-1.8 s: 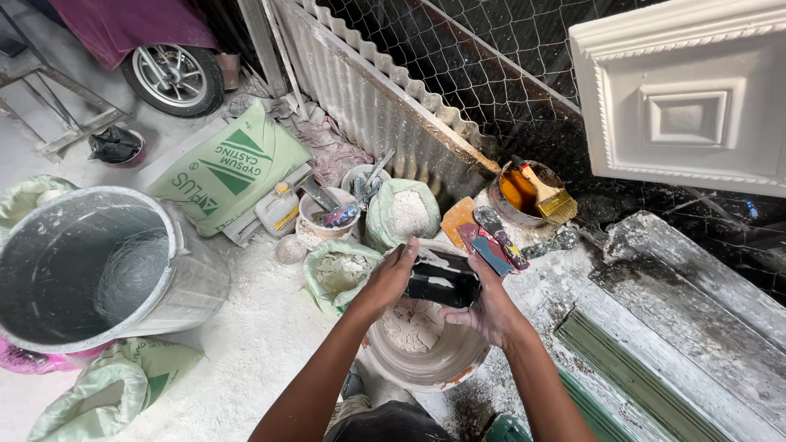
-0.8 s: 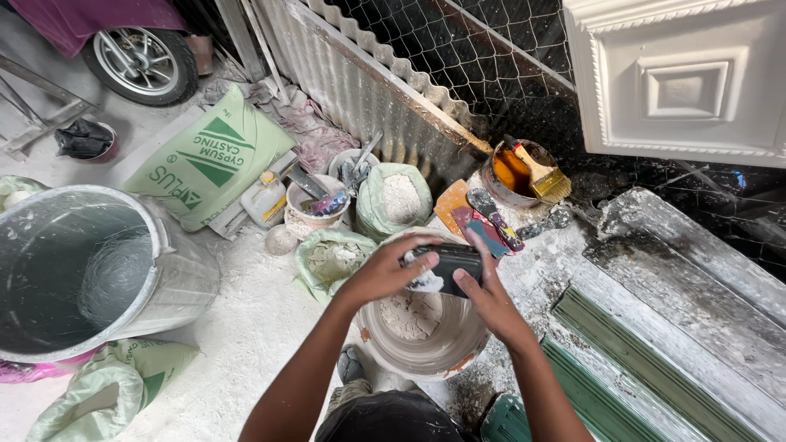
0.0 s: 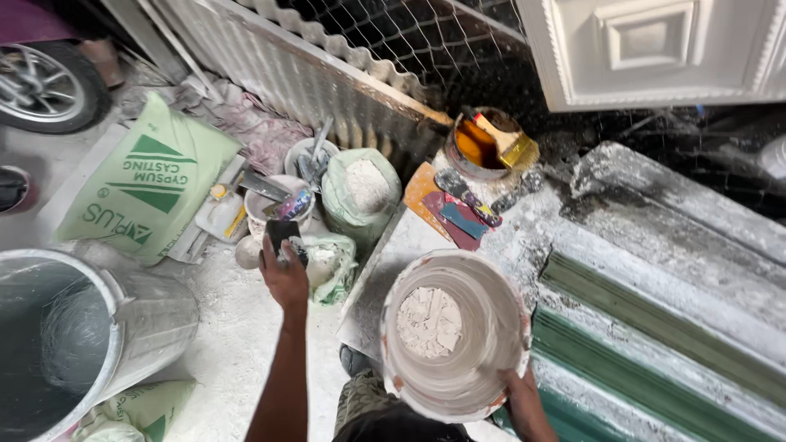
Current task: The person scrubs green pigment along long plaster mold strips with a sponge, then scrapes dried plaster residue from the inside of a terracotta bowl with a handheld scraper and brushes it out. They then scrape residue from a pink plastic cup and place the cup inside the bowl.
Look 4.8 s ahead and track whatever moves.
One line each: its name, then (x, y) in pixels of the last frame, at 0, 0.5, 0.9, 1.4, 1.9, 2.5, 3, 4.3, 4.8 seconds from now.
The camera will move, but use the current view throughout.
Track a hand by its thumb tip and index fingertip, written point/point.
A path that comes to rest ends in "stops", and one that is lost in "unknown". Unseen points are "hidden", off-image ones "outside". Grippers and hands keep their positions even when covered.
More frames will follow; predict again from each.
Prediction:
small black plastic container: (285, 241) (411, 213) (449, 207) stops
terracotta-colored bowl: (456, 334) (457, 351) (463, 356) (481, 337) (466, 308) (428, 261) (459, 326) (420, 307) (422, 305)
left hand: (291, 243)/(272, 236) (384, 190)/(391, 200) (401, 197)/(395, 203) (381, 264)/(375, 267) (306, 243)/(314, 247) (364, 257)/(380, 247) (394, 276)/(422, 274) (375, 285)/(364, 256) (369, 237)/(365, 227)
right hand: (502, 373)/(504, 347) (504, 389)/(505, 375) (510, 397)/(516, 377) (527, 379)/(530, 356) (510, 344)/(510, 320) (495, 282)/(476, 259) (491, 324)/(476, 295) (473, 276)/(471, 255) (482, 258)/(483, 249)

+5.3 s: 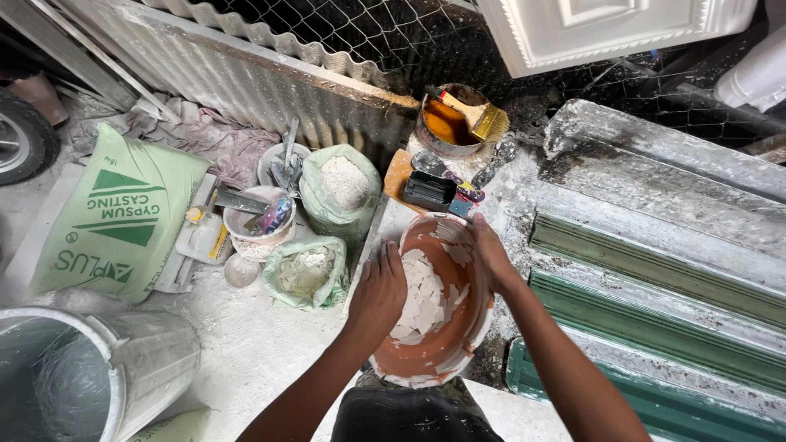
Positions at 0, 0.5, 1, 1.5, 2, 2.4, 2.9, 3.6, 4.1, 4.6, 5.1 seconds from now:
terracotta-colored bowl: (430, 298) (435, 299) (439, 304) (423, 306) (417, 310) (428, 314) (412, 299) (415, 287) (416, 285) (401, 275) (406, 282)
purple-handled metal scraper: (446, 174) (446, 174) (446, 174) (446, 174) (446, 174) (446, 174) (446, 174) (446, 174) (439, 235) (439, 265) (430, 251)
left hand: (392, 281)/(388, 242) (416, 287)/(390, 248) (403, 287)/(391, 256) (347, 281)/(330, 263) (419, 261)/(414, 234) (384, 275)/(388, 245) (348, 282)/(341, 260) (352, 274)/(330, 254) (449, 255)/(421, 228) (439, 281)/(434, 256) (432, 283)/(441, 251)
right hand: (480, 212)/(465, 216) (458, 209)/(443, 223) (470, 205)/(442, 224) (488, 274)/(484, 273) (477, 260)/(465, 256) (463, 261)/(479, 261) (491, 242)/(476, 232) (450, 198)/(443, 174) (465, 249)/(450, 227) (456, 222)/(437, 220) (475, 210)/(444, 214)

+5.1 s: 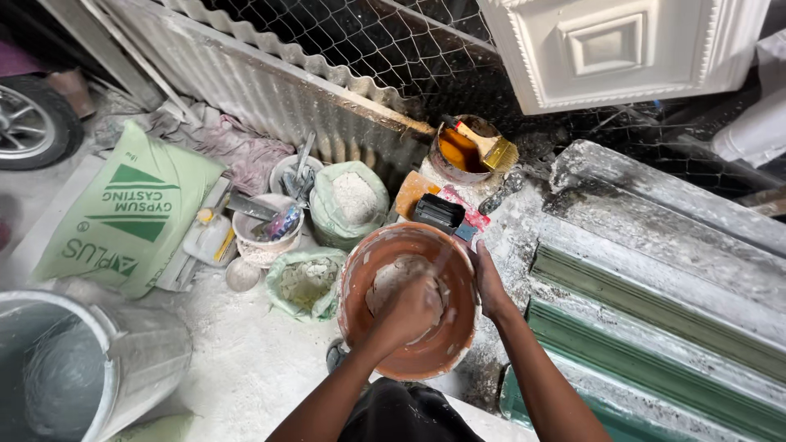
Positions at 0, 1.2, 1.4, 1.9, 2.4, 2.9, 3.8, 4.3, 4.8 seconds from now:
terracotta-colored bowl: (409, 301) (377, 310) (365, 311) (387, 299) (384, 296) (391, 298) (390, 306) stops
purple-handled metal scraper: (435, 273) (373, 279) (388, 298) (357, 246) (326, 283) (332, 270) (385, 269) hidden hidden
left hand: (436, 303)/(446, 273) (383, 286)/(380, 262) (383, 294)/(380, 270) (338, 262)/(363, 252) (327, 284)/(342, 276) (313, 294)/(336, 269) (375, 292)/(372, 295) (393, 296)/(391, 302) (387, 292)/(383, 297)
right hand: (481, 237)/(450, 239) (434, 278)/(433, 260) (421, 295)/(417, 259) (440, 272)/(429, 245) (413, 254)/(407, 236) (421, 256)/(414, 236) (411, 268)/(401, 246) (405, 264)/(397, 241) (397, 263)/(386, 242)

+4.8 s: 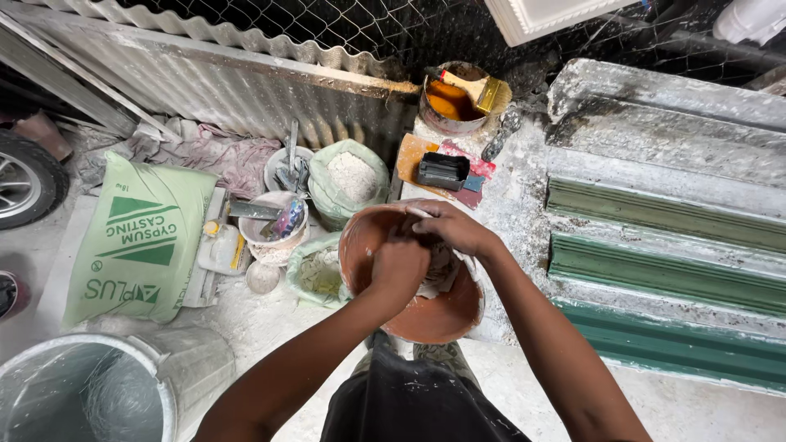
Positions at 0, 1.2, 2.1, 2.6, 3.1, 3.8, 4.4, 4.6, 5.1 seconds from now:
terracotta-colored bowl: (413, 273) (411, 238) (405, 272) (402, 272) (399, 272) (398, 265) (388, 263) stops
purple-handled metal scraper: hidden hidden (458, 295) (410, 310) (464, 291) (436, 328) (431, 309) (382, 301) (368, 283)
left hand: (409, 260)/(407, 265) (401, 250)/(398, 242) (439, 261)/(440, 261) (438, 274)/(437, 273) (444, 263)/(446, 258) (443, 282)/(435, 275) (416, 282)/(411, 286) (415, 277)/(414, 274) (410, 271)/(410, 261)
right hand: (415, 228)/(399, 210) (466, 210)/(451, 175) (438, 255)/(425, 222) (423, 257)/(399, 223) (427, 253)/(401, 217) (421, 238)/(406, 207) (416, 235)/(394, 201) (406, 235)/(386, 200) (401, 235)/(376, 206)

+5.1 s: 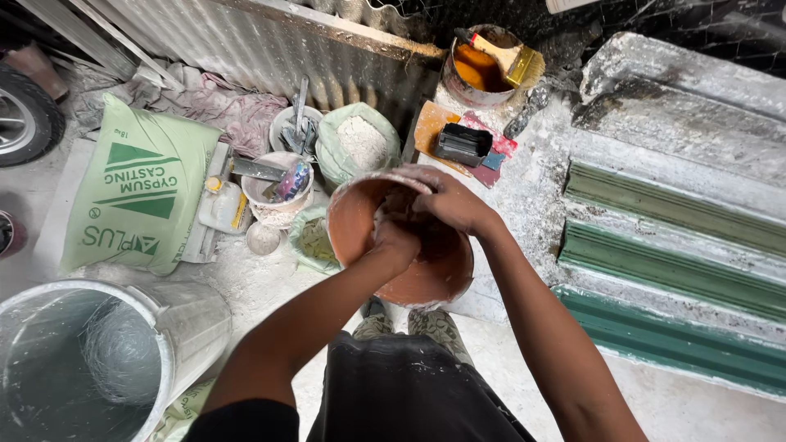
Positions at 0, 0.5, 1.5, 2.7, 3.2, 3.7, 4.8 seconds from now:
terracotta-colored bowl: (400, 239) (397, 227) (390, 238) (436, 247) (452, 242) (531, 254) (309, 262)
purple-handled metal scraper: (376, 254) (364, 234) hidden (407, 302) (444, 309) (409, 229) (447, 203)
left hand: (420, 246)/(420, 235) (404, 218)/(400, 218) (382, 213)/(382, 214) (404, 316)/(398, 313) (438, 335)/(429, 328) (411, 240)/(410, 212) (250, 301)/(277, 292)
right hand: (419, 208)/(394, 175) (417, 194)/(402, 165) (402, 200)/(398, 171) (487, 238)/(484, 202) (509, 255)/(511, 234) (585, 288)/(584, 268) (359, 202)/(345, 227)

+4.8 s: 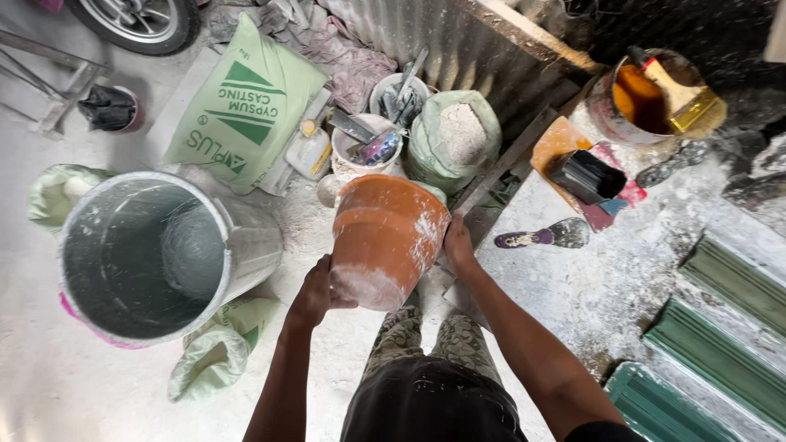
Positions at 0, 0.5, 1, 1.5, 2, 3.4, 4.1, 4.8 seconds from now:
terracotta-colored bowl: (387, 241) (398, 213) (414, 201) (458, 217) (608, 282) (562, 296) (568, 293) (578, 275)
wide wooden paintbrush: (682, 98) (682, 98) (682, 98) (682, 98) (682, 98) (671, 88) (652, 77) (566, 234)
left hand: (323, 258)/(347, 257) (342, 217)/(344, 207) (433, 235)/(414, 188) (353, 202)/(392, 194) (515, 260)/(524, 235) (681, 83)/(668, 88) (663, 80)/(665, 70) (582, 231)/(589, 208)
right hand: (457, 199)/(431, 219) (470, 200)/(443, 196) (471, 196)/(446, 181) (532, 228)/(532, 190) (671, 344)/(674, 316) (636, 326)/(632, 298) (643, 315)/(626, 301) (620, 341)/(649, 309)

